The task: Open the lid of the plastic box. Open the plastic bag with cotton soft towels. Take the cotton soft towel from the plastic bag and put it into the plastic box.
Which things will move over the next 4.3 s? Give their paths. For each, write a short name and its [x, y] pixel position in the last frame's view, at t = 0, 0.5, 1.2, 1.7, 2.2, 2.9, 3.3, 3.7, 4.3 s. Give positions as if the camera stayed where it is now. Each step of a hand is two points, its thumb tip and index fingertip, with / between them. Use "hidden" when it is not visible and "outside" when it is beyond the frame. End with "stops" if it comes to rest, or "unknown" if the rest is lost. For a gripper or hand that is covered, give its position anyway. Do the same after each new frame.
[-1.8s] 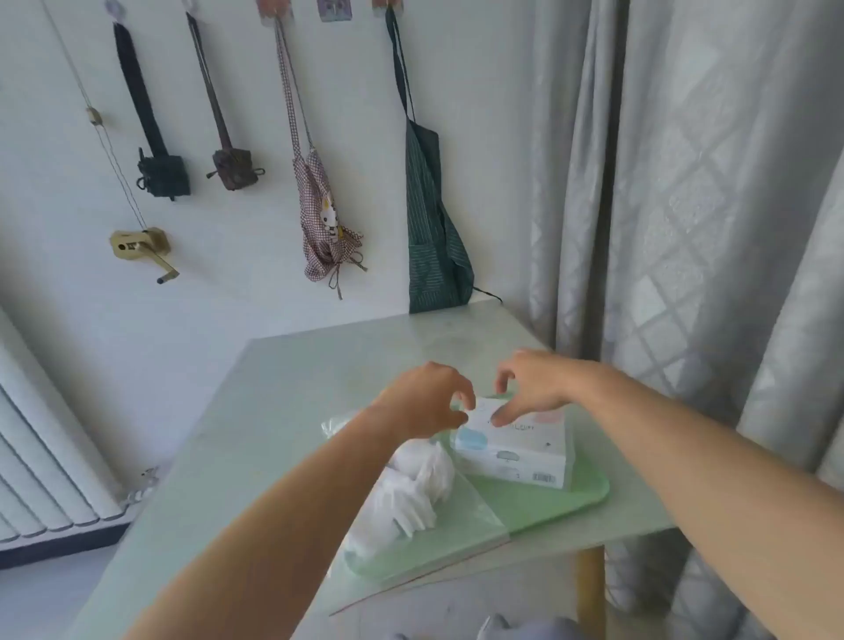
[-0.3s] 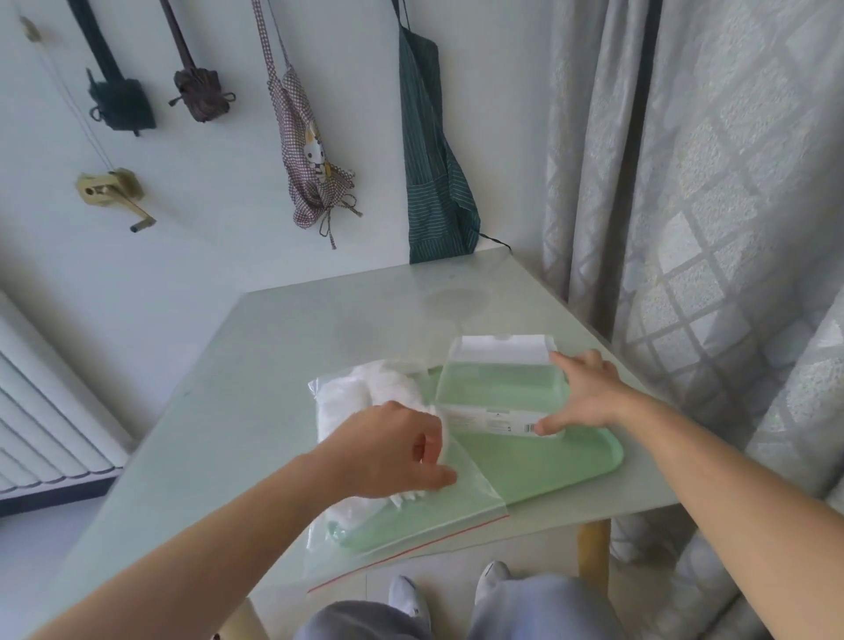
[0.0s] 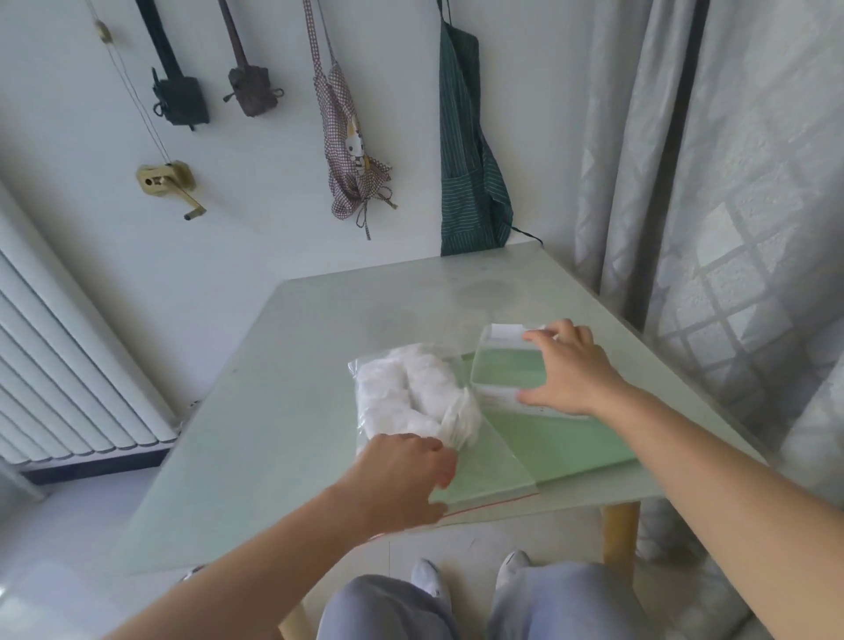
clear zip bag of cotton towels: [425, 425] [417, 432] [390, 397] [400, 388] [409, 385] [428, 422] [404, 415] [408, 416] [414, 405]
left hand: [447, 501]/[443, 477] [437, 475]/[432, 483] [437, 412]/[426, 416] [422, 378]/[407, 382] [353, 337]/[348, 341] [437, 348]/[439, 348] [379, 455]/[384, 460] [395, 465]/[410, 459] [422, 446]/[430, 438]
right hand: [515, 397]/[526, 337] [473, 430]/[487, 438] [423, 389]/[429, 399] [424, 368]/[443, 377] [505, 387]/[523, 397] [452, 404]/[439, 393] [431, 476]/[450, 431] [427, 480]/[447, 429] [458, 433]/[472, 426]

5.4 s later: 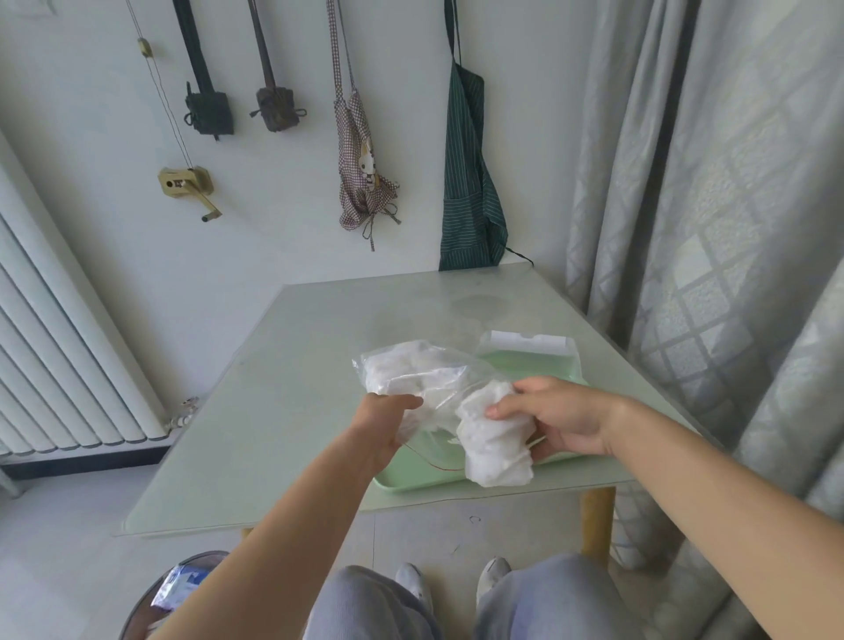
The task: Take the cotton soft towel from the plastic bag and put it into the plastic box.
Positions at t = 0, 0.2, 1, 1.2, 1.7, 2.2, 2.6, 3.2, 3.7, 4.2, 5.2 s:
clear zip bag of cotton towels: [422, 393] [418, 395] [433, 419] [433, 419] [433, 419] [433, 419] [433, 419] [433, 419] [433, 419] [433, 419] [435, 394]
bunch of white cotton towels: [494, 435] [511, 396] [482, 309] [490, 309] [492, 320] [493, 322] [506, 318] [521, 348] [495, 366] stops
left hand: [422, 408]/[419, 403] [410, 415]/[405, 409] [472, 317]/[473, 312] [467, 324]/[469, 320] [482, 324]/[488, 315] [487, 305]/[494, 316] [493, 305]/[502, 311] [479, 363]/[473, 348] [481, 378]/[477, 360] [466, 343]/[470, 338] [419, 386]/[420, 388]
right hand: [483, 418]/[478, 413] [510, 371]/[492, 377] [493, 291]/[481, 295] [506, 292]/[498, 292] [500, 315]/[494, 307] [497, 321]/[485, 295] [503, 323]/[501, 284] [511, 349]/[535, 337] [477, 360]/[503, 356] [501, 337]/[495, 337] [431, 438]/[427, 425]

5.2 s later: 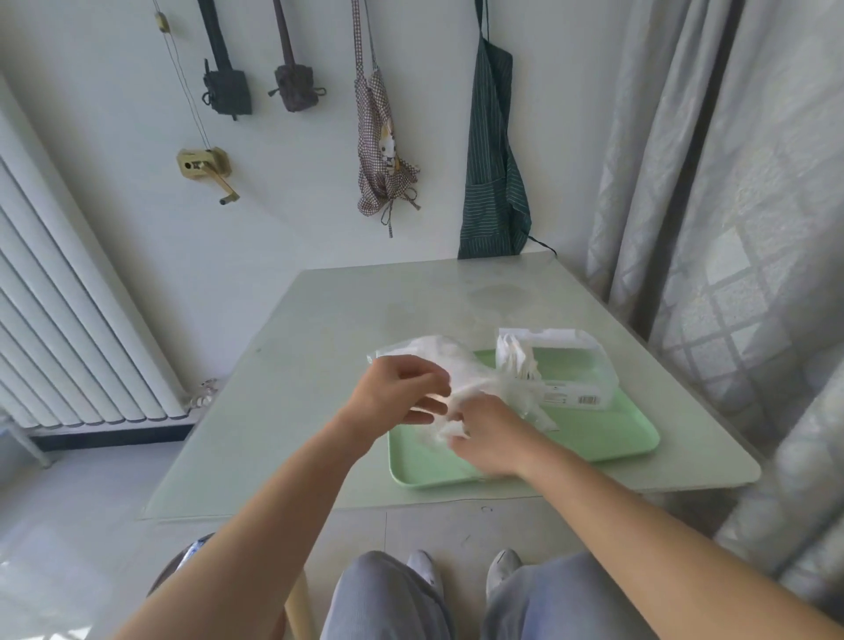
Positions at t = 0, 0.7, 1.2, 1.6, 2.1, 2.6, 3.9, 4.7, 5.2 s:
clear zip bag of cotton towels: [455, 389] [455, 402] [456, 399] [455, 399] [451, 399] [441, 396] [463, 412] stops
bunch of white cotton towels: hidden hidden hidden [447, 408] [453, 404] [507, 442] [521, 324] [573, 347] [541, 353]
left hand: [442, 382]/[443, 384] [405, 423]/[412, 430] [422, 437]/[425, 431] [421, 435]/[417, 426] [419, 432]/[415, 424] [419, 422]/[411, 420] [504, 329]/[513, 323] [502, 342]/[495, 324] [505, 353]/[500, 341]
right hand: [452, 436]/[447, 421] [456, 424]/[439, 415] [452, 417]/[448, 385] [445, 415]/[450, 404] [449, 415]/[457, 400] [512, 436]/[513, 426] [519, 319]/[529, 324] [574, 345]/[580, 333] [541, 343]/[554, 359]

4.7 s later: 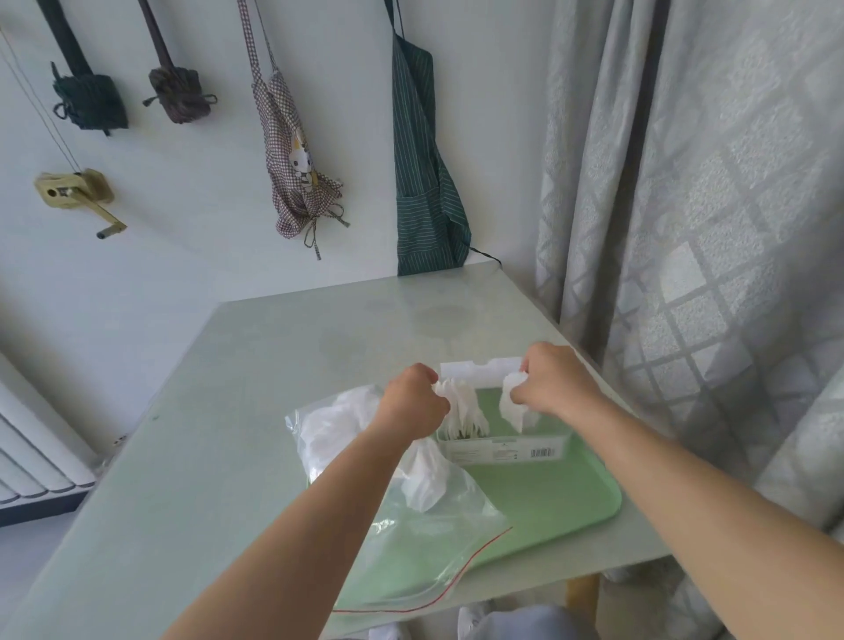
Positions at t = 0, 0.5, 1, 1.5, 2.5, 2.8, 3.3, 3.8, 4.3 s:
clear zip bag of cotton towels: [396, 495] [396, 495] [396, 495] [388, 475] [401, 467] [391, 464] [384, 470] [398, 497] [398, 497]
bunch of white cotton towels: [518, 401] [485, 408] stops
bunch of white cotton towels: hidden hidden hidden hidden [434, 495] [439, 534] [505, 481] [537, 375] [518, 404]
left hand: [439, 398]/[431, 372] [443, 409]/[438, 391] [431, 463]/[416, 455] [399, 526]/[384, 525] [384, 506]/[388, 518] [374, 495]/[381, 505] [406, 523]/[371, 513] [451, 414]/[450, 400] [465, 415]/[461, 389]
right hand: [520, 394]/[527, 377] [485, 390]/[500, 407] [482, 412]/[481, 428] [425, 552]/[412, 510] [447, 501]/[433, 482] [456, 535]/[436, 505] [506, 470]/[487, 462] [539, 379]/[543, 361] [529, 391]/[524, 375]

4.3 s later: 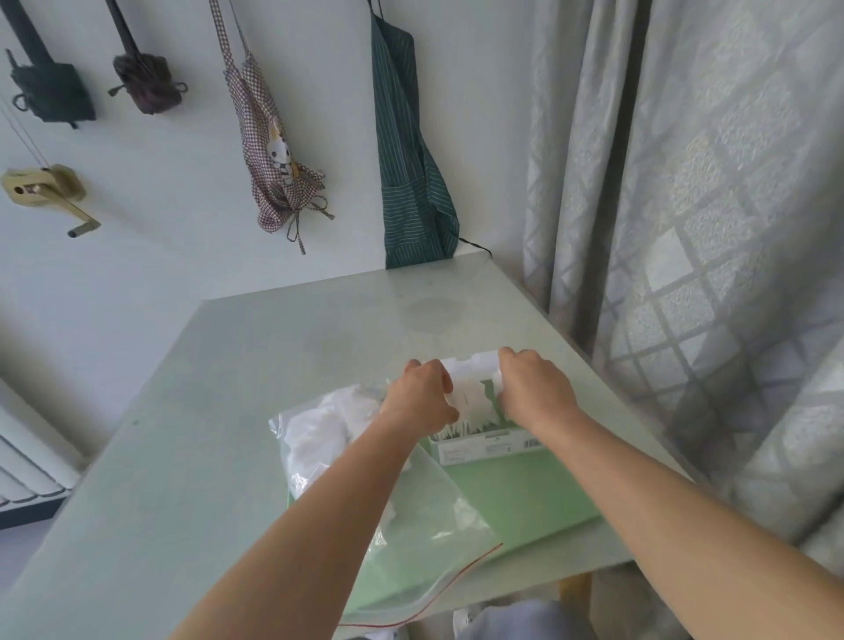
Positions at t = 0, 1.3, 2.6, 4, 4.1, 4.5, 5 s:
clear zip bag of cotton towels: [382, 499] [366, 485] [368, 476] [375, 476] stops
left hand: [450, 412]/[446, 386] [330, 556]/[311, 556] [310, 553]/[319, 553] [322, 538]/[335, 536] [320, 536]/[331, 538] [323, 534]/[334, 533] [335, 482]/[341, 484]
right hand: [516, 386]/[511, 369] [378, 615]/[365, 559] [392, 503]/[387, 530] [373, 523]/[344, 477] [373, 506]/[352, 459] [410, 537]/[386, 466] [384, 526]/[348, 469]

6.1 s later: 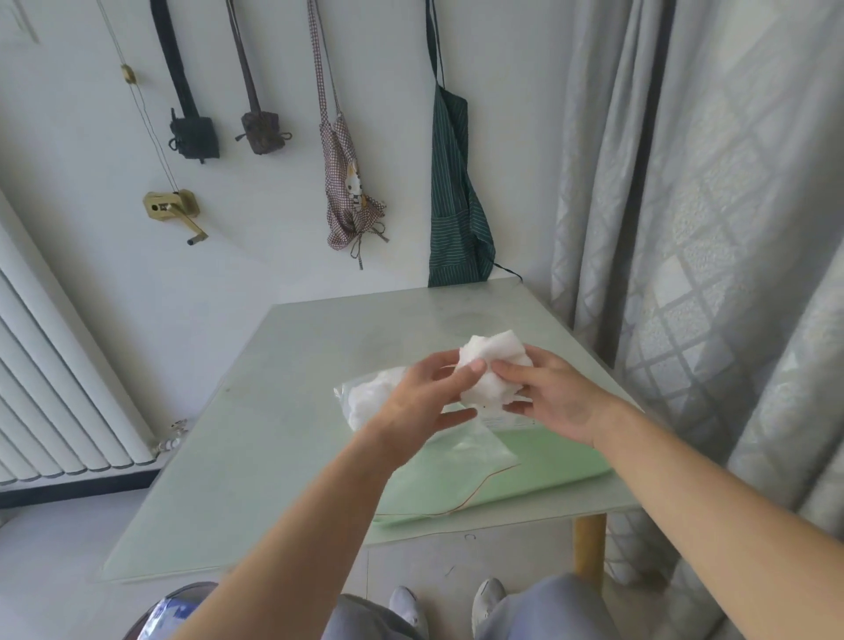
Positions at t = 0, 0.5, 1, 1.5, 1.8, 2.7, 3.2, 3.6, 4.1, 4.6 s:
clear plastic box with lid: [508, 413] [508, 413] [508, 413] [508, 413] [508, 413] [519, 402] [517, 389] stops
clear zip bag of cotton towels: [425, 446] [425, 446] [425, 446] [425, 446] [425, 446] [425, 446] [425, 446] [425, 446] [416, 426] [421, 428]
bunch of white cotton towels: [492, 368] [506, 357] [518, 353] [553, 336] [561, 352] [535, 379] [546, 378] stops
left hand: [481, 365]/[477, 361] [493, 365]/[498, 349] [505, 364]/[516, 350] [513, 343]/[511, 335] [530, 398]/[546, 370] [520, 401]/[528, 378] [494, 369]/[495, 353] [411, 415]/[403, 416] [413, 442]/[410, 443] [377, 451]/[380, 462]
right hand: [488, 366]/[480, 354] [512, 341]/[518, 343] [519, 349]/[518, 347] [551, 329]/[549, 325] [559, 346]/[561, 347] [538, 374]/[541, 365] [546, 358]/[529, 359] [488, 440]/[482, 452] [440, 471]/[418, 436] [441, 439]/[411, 392]

